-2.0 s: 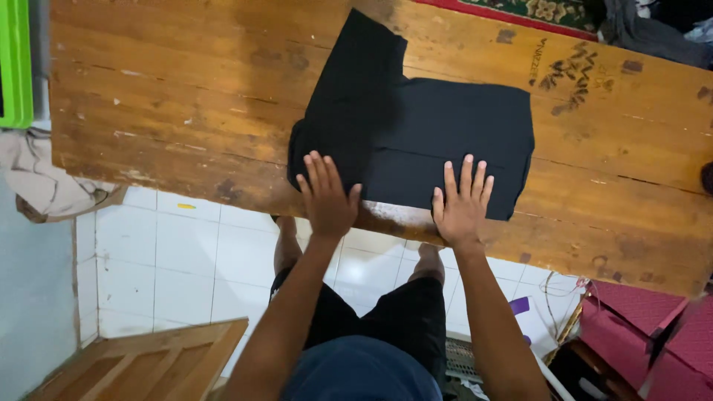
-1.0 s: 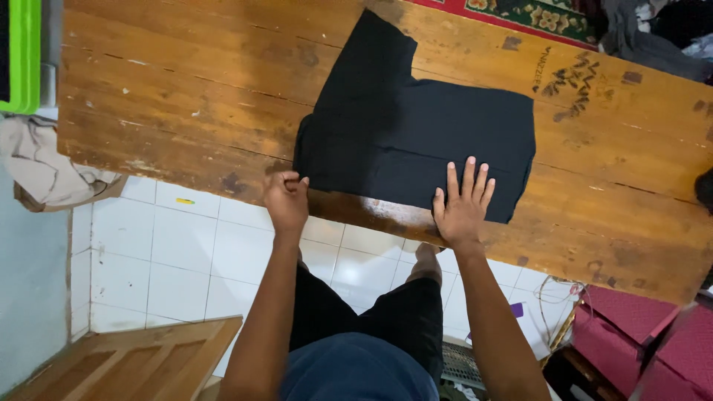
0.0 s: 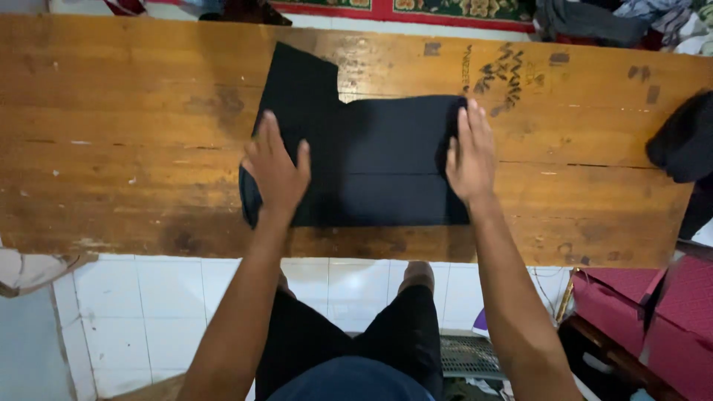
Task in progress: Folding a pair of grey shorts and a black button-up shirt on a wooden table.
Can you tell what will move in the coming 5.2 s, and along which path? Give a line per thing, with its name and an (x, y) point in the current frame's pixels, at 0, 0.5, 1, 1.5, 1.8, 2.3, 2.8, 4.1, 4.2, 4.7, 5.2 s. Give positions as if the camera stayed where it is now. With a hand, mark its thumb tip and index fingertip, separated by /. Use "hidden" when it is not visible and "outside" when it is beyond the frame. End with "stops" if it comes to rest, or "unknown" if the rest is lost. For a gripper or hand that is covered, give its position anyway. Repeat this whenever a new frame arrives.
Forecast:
black shirt: (351, 154) (364, 160) (357, 193) (356, 196) (357, 195) (358, 183) (358, 185) (360, 187) (363, 185) stops
left hand: (304, 144)/(269, 114) (279, 110)/(271, 106) (270, 229)/(268, 227) (275, 224)/(269, 220) (275, 223)/(265, 214) (326, 179)/(321, 150) (309, 184)/(274, 151) (293, 231)/(282, 215) (288, 209)/(276, 199) (283, 186)/(271, 188) (323, 194)/(303, 159)
right hand: (455, 141)/(465, 109) (458, 123)/(456, 114) (446, 210)/(444, 207) (446, 218)/(441, 212) (445, 219)/(442, 211) (344, 179)/(329, 147) (434, 177)/(468, 152) (324, 215)/(323, 205) (320, 197)/(321, 186) (323, 186)/(332, 166) (338, 197)/(342, 166)

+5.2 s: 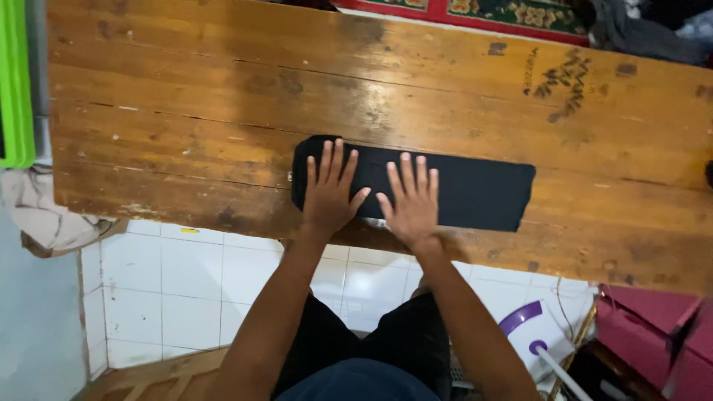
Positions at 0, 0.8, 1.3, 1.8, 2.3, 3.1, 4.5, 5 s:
black shirt: (410, 186) (389, 182) (374, 186) (365, 181) (370, 179) (365, 183) (372, 188) (363, 183)
left hand: (366, 189)/(353, 152) (447, 228)/(447, 194) (421, 189)/(425, 184) (408, 187)/(394, 190) (386, 180)/(375, 175) (409, 209)/(400, 160) (406, 206)/(394, 160) (400, 193)/(400, 169)
right hand: (379, 193)/(387, 164) (484, 196)/(500, 198) (424, 219)/(433, 199) (426, 194)/(439, 168) (418, 193)/(436, 167) (417, 199)/(431, 168) (434, 190)/(464, 167) (437, 191)/(447, 193)

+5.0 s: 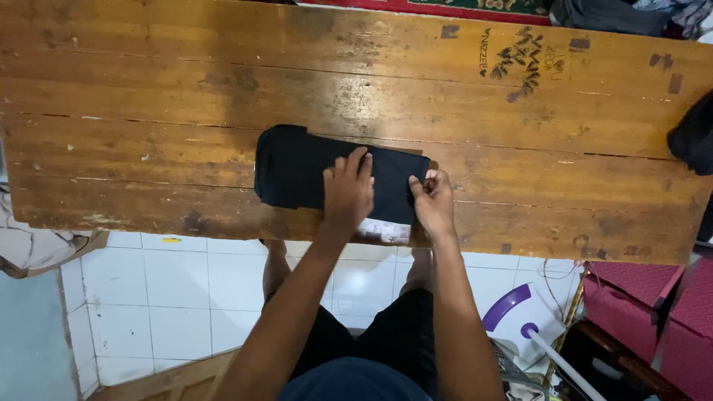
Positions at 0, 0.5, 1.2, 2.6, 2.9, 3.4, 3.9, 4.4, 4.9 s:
black shirt: (338, 175) (339, 178) (329, 167) (324, 158) (328, 157) (369, 169) (378, 176) (372, 175) (374, 181)
left hand: (374, 183)/(372, 158) (372, 181)/(373, 163) (304, 138)/(335, 141) (324, 161)/(300, 128) (343, 178)/(313, 158) (344, 179)/(321, 159) (350, 214)/(343, 212) (346, 215)/(348, 218) (352, 220)/(343, 228)
right hand: (412, 178)/(422, 180) (392, 182)/(396, 176) (344, 173)/(362, 144) (342, 167)/(369, 140) (347, 174)/(356, 166) (375, 236)/(368, 221) (404, 215)/(410, 217) (403, 219)/(403, 215) (404, 217)/(415, 220)

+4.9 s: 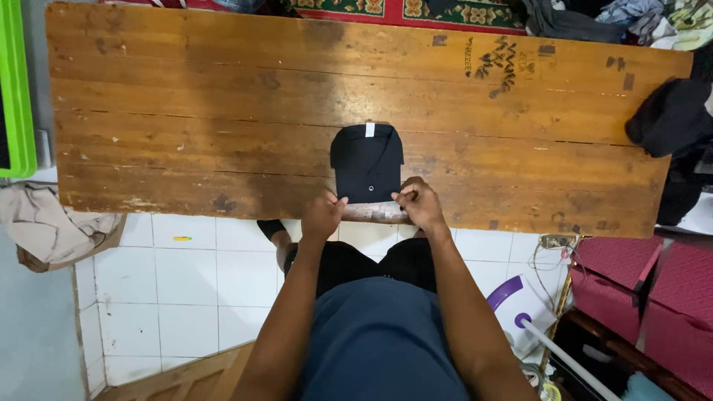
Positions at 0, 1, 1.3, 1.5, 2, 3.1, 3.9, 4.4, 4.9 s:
black shirt: (367, 163) (362, 153) (362, 152) (363, 149) (361, 152) (241, 103) (167, 70) stops
left hand: (348, 199)/(340, 207) (365, 170)/(361, 159) (359, 167)/(364, 147) (363, 166)/(361, 144) (364, 167)/(352, 142) (147, 138)/(106, 124) (149, 141)/(109, 127) stops
right hand: (394, 194)/(404, 196) (375, 180)/(363, 158) (377, 182)/(363, 161) (374, 170)/(370, 146) (372, 168)/(374, 144) (230, 114)/(243, 80) (136, 74)/(141, 43) (127, 81)/(146, 39) (173, 89)/(178, 61)

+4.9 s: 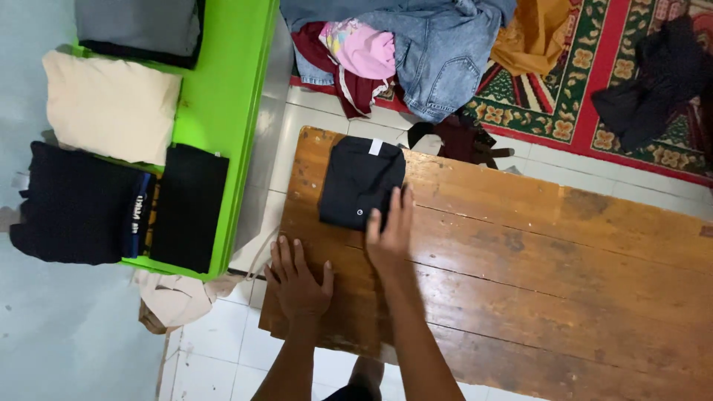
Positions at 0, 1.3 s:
left hand: (326, 262)/(295, 240) (377, 317)/(355, 288)
right hand: (374, 215)/(393, 191) outside/(514, 378)

